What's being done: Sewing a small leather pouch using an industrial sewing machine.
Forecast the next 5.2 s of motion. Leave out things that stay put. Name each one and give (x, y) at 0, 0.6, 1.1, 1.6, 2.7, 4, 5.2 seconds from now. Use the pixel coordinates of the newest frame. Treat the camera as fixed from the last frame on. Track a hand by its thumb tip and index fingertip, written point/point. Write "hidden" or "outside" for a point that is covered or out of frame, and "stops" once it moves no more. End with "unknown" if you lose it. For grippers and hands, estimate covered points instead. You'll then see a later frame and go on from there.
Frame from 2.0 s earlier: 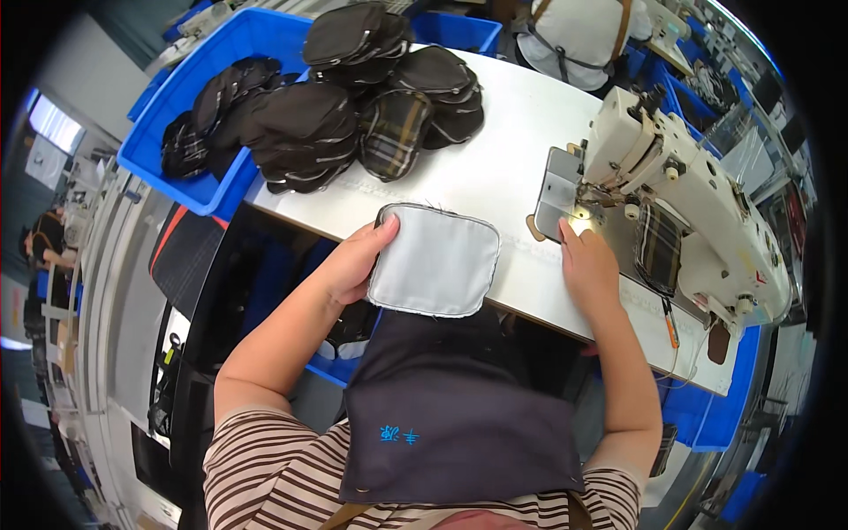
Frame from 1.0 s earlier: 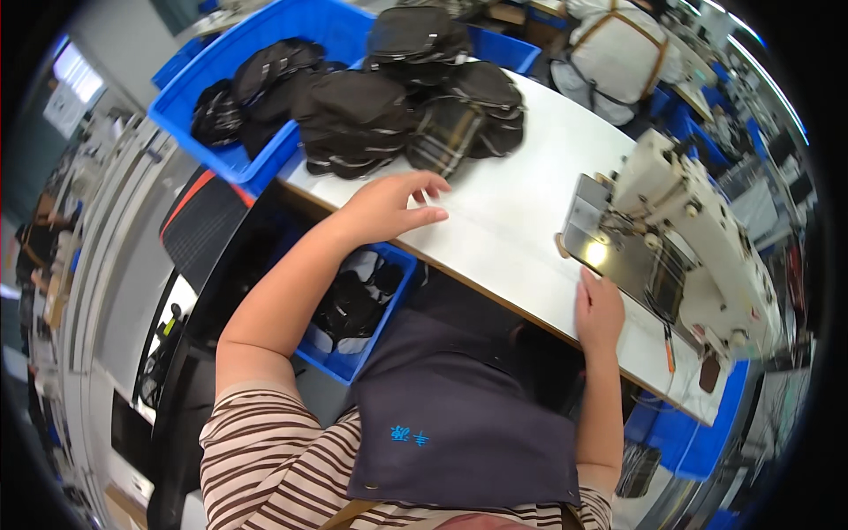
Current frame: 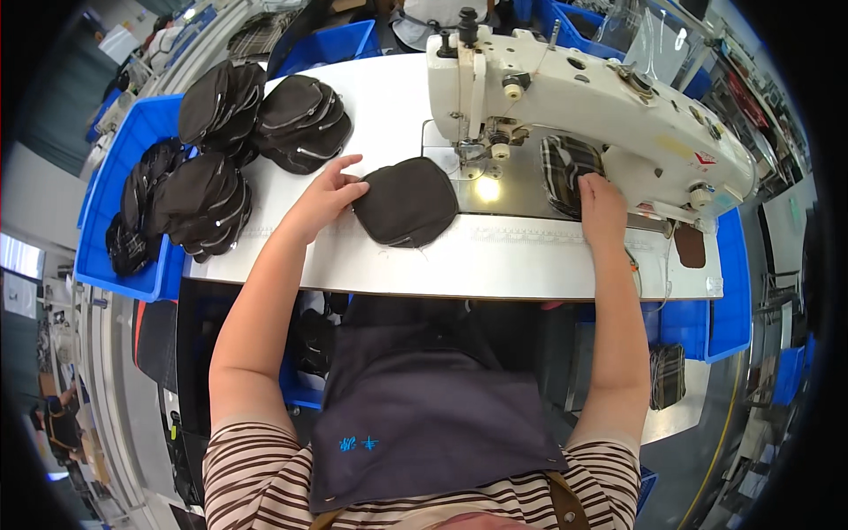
dark zippered pouch shell with plaid lining: (405, 201) (346, 223) (371, 279) (402, 333) (410, 337) (404, 209) (404, 220)
plaid fabric panel: (571, 174) (466, 226) (423, 224) (423, 224) (423, 224) (445, 188) hidden
left hand: (364, 185)/(362, 161) (312, 190)/(330, 157) (371, 272)/(400, 227) (417, 292)/(418, 284) (421, 282)/(403, 291) (437, 174)/(431, 183) (437, 190)/(435, 183)
right hand: (578, 181)/(583, 186) (450, 273)/(449, 228) (382, 283)/(393, 261) (411, 309)/(414, 311) (423, 332)/(430, 324) (448, 237)/(436, 227) (456, 253)/(445, 236)

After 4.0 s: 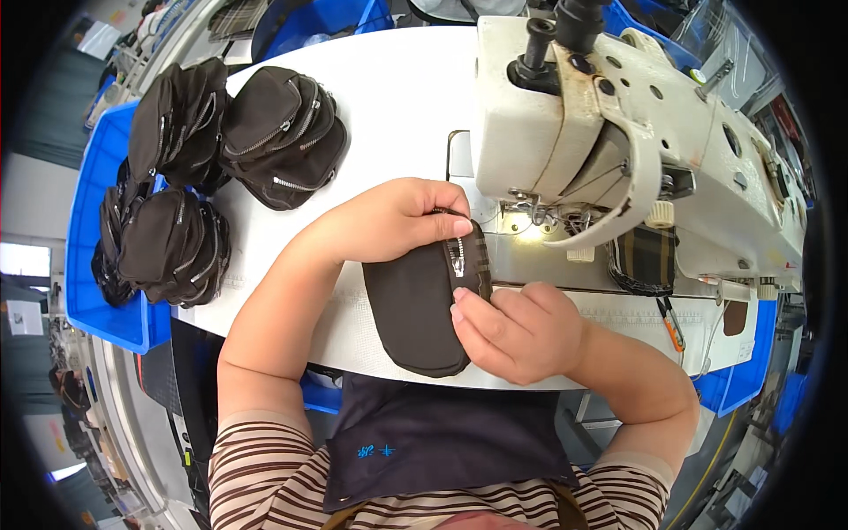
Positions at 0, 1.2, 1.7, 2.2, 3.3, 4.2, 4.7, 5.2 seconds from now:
left hand: (469, 229)/(460, 236) (466, 240)/(463, 229) (463, 235)/(461, 225) (461, 235)/(457, 226) (463, 234)/(458, 223) (459, 230)/(456, 213) (464, 227)/(460, 218) (459, 230)/(451, 216)
right hand: (478, 325)/(464, 317) (485, 322)/(473, 301) (486, 328)/(483, 308) (484, 328)/(482, 311) (486, 332)/(479, 316) (492, 323)/(486, 306) stops

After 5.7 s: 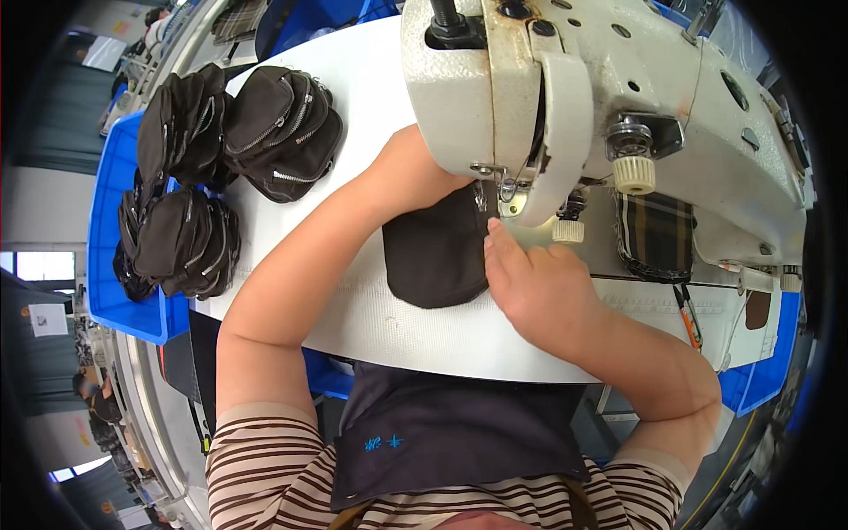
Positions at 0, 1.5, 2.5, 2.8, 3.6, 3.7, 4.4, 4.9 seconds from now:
dark zippered pouch shell with plaid lining: (437, 238) (445, 186) (444, 174) (441, 171) (438, 163) (440, 160) (438, 156) (435, 154)
left hand: (473, 173)/(478, 153) (473, 241)/(481, 217) (475, 245)/(489, 217) (474, 240)/(491, 220) (482, 231)/(497, 211) (478, 229)/(495, 203) (485, 215)/(484, 197) (480, 209)/(486, 196)
right hand: (511, 270)/(497, 242) (505, 259)/(506, 232) (512, 271)/(506, 242) (509, 272)/(505, 240) (516, 256)/(508, 225) (517, 248)/(509, 218) (516, 241)/(505, 222) (512, 218)/(498, 200)

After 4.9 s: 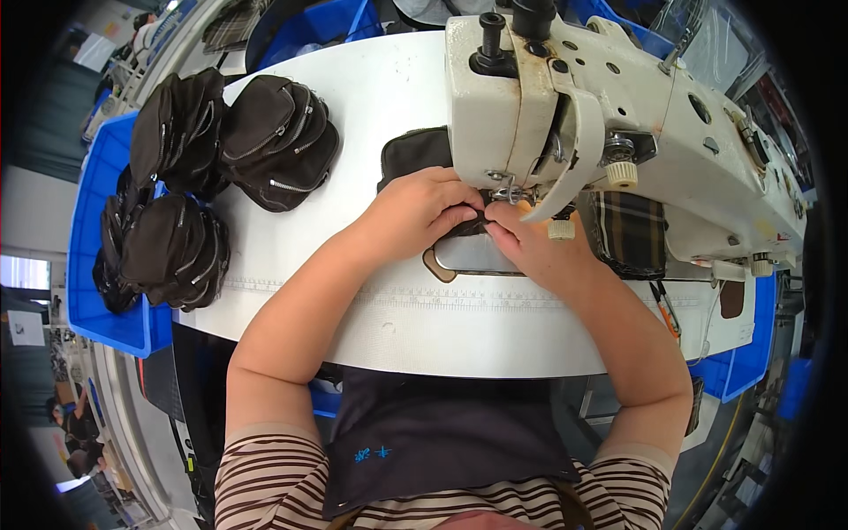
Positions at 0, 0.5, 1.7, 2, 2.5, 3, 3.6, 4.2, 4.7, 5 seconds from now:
left hand: (471, 219)/(476, 207) (478, 212)/(481, 204) (468, 219)/(476, 211) (466, 221)/(480, 211) (472, 219)/(481, 211) (468, 210)/(478, 199) (470, 208)/(476, 197) (471, 207)/(479, 193) (467, 256)/(472, 205) (454, 243)/(467, 213)
right hand: (499, 228)/(486, 212) (501, 225)/(495, 211) (492, 262)/(480, 237) (487, 269)/(480, 236) (492, 266)/(481, 237) (492, 256)/(485, 226) (490, 257)/(493, 222) (535, 243)/(494, 214) (512, 250)/(495, 221) (509, 253)/(488, 220)

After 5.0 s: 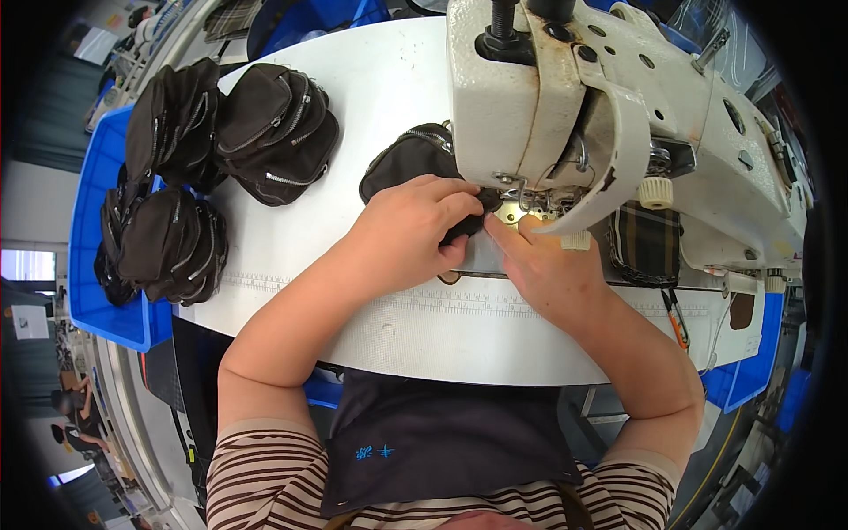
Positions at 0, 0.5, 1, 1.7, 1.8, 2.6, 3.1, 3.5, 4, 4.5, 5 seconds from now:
dark zippered pouch shell with plaid lining: (421, 172) (425, 171) (424, 171) (431, 195) (431, 190) (426, 209) (427, 201) (426, 197) (427, 203) (427, 196) (437, 198)
left hand: (459, 242)/(473, 210) (461, 229)/(477, 216) (461, 232)/(470, 221) (459, 186)/(465, 172) (456, 206)/(479, 190) (471, 226)/(492, 204) (459, 280)/(487, 224) (458, 257)/(481, 226) (471, 261)/(492, 231) (478, 246)/(493, 210) (476, 244)/(483, 208)
right hand: (517, 253)/(495, 218) (515, 254)/(486, 221) (507, 256)/(490, 235) (506, 264)/(492, 239) (507, 263)/(490, 237) (522, 261)/(502, 232) (517, 272)/(499, 249) (517, 276)/(496, 244) (524, 275)/(507, 253) (532, 265)/(514, 235) (508, 255)/(502, 235)

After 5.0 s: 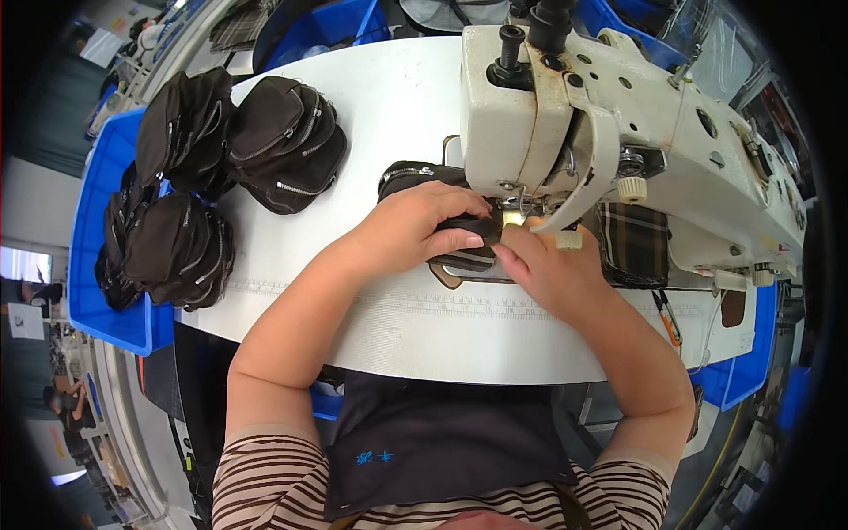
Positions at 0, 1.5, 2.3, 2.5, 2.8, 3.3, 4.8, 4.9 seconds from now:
dark zippered pouch shell with plaid lining: (437, 209) (438, 211) (436, 213) (437, 211) (434, 197) (435, 188) (428, 185) (428, 182)
left hand: (475, 252)/(480, 218) (473, 253)/(483, 235) (455, 258)/(490, 240) (459, 262)/(490, 244) (467, 248)/(486, 226) (471, 243)/(481, 235) (467, 228)/(487, 219) (466, 227)/(484, 218)
right hand: (504, 262)/(498, 244) (484, 292)/(501, 277) (485, 301)/(497, 280) (489, 303)/(500, 278) (492, 284)/(501, 259) (507, 284)/(489, 254) (488, 273)/(494, 238) (487, 272)/(492, 236)

